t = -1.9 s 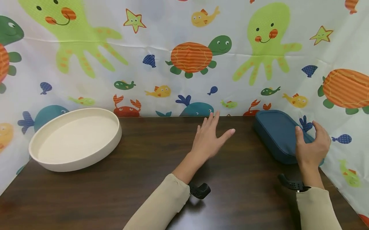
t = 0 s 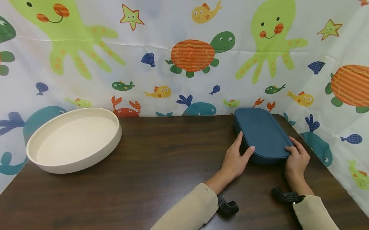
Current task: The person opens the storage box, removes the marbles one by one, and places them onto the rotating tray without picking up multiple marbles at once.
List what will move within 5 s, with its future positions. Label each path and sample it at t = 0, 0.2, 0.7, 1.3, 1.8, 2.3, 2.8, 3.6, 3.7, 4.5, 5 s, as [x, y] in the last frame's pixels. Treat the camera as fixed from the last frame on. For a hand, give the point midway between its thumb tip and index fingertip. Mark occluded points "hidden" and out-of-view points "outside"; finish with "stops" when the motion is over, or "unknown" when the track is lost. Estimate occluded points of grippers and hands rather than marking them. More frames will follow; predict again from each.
blue storage box: [262, 139] [257, 140] [251, 141] [234, 143] [216, 141] [195, 141] [184, 141] [184, 142] [184, 142] [181, 141] [185, 139]
blue box lid: [264, 132] [259, 132] [252, 135] [235, 137] [215, 135] [194, 134] [184, 134] [183, 135] [182, 135] [188, 123] [216, 122]
left hand: [234, 137] [231, 137] [222, 138] [203, 141] [183, 141] [162, 141] [151, 142] stops
right hand: [275, 140] [271, 141] [263, 141] [243, 143] [223, 142] [203, 141] [190, 141] [165, 154] [165, 153] [178, 139] [215, 134]

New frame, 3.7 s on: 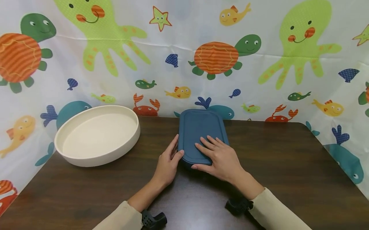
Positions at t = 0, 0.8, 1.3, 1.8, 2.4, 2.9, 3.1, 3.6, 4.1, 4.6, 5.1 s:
blue box lid: [202, 136] [210, 125] [237, 126] [239, 132] [244, 136] [244, 138] [244, 140] [242, 143] stops
right hand: [183, 153] [198, 140] [235, 137] [234, 143] [237, 145] [244, 144] [244, 146] [243, 151] [241, 152] [233, 146] [213, 138]

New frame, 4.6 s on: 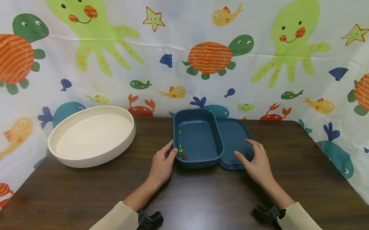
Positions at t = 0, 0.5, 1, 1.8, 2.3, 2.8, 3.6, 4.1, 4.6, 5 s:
round cream rotating tray: [92, 136] [92, 136] [92, 136] [92, 136] [92, 137] [106, 137] [128, 138] [133, 138] [137, 144] [136, 148]
left hand: [165, 142] [165, 143] [153, 131] [39, 128] [46, 138] unknown
right hand: [227, 145] [208, 137] [205, 140] [206, 140] [206, 140] [206, 140] [205, 138] [205, 138] [208, 140] [210, 143]

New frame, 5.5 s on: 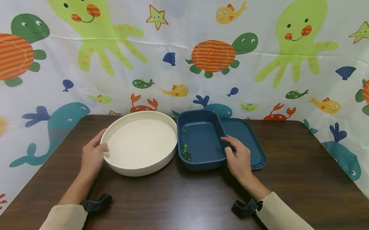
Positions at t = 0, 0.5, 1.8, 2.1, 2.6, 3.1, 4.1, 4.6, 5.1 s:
brownish glass marble: hidden hidden hidden hidden hidden hidden [179, 123] [157, 122] [144, 138]
right hand: [213, 142] [212, 140] [211, 133] [199, 126] [178, 128] [173, 135] [166, 123] [144, 123] [132, 136]

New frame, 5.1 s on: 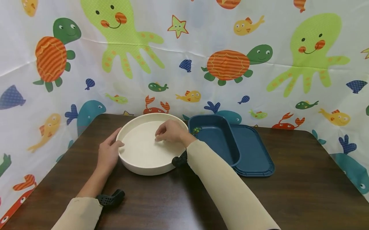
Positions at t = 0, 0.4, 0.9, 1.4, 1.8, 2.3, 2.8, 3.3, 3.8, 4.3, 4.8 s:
gray-green glass marble: hidden hidden hidden hidden [198, 140] [181, 120] [148, 133] [151, 136] [151, 140] stops
right hand: [146, 137] [147, 140] [177, 122] [185, 135] [185, 140] [169, 122] [141, 133] [143, 133] [166, 126] [185, 141] [184, 145]

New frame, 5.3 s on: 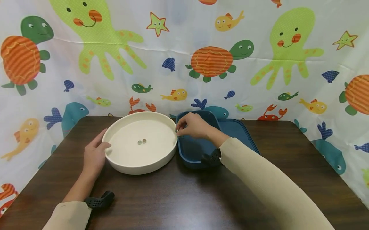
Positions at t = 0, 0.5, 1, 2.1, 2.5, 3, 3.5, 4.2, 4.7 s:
brownish glass marble: [177, 133] [153, 135] [150, 142] [147, 144] stops
greenish glass marble: hidden hidden hidden hidden hidden [184, 139] [185, 134] [159, 128] [149, 135]
right hand: [164, 133] [143, 134] [140, 140] [170, 126] [174, 136] [172, 139] [173, 134] [148, 130] [139, 136]

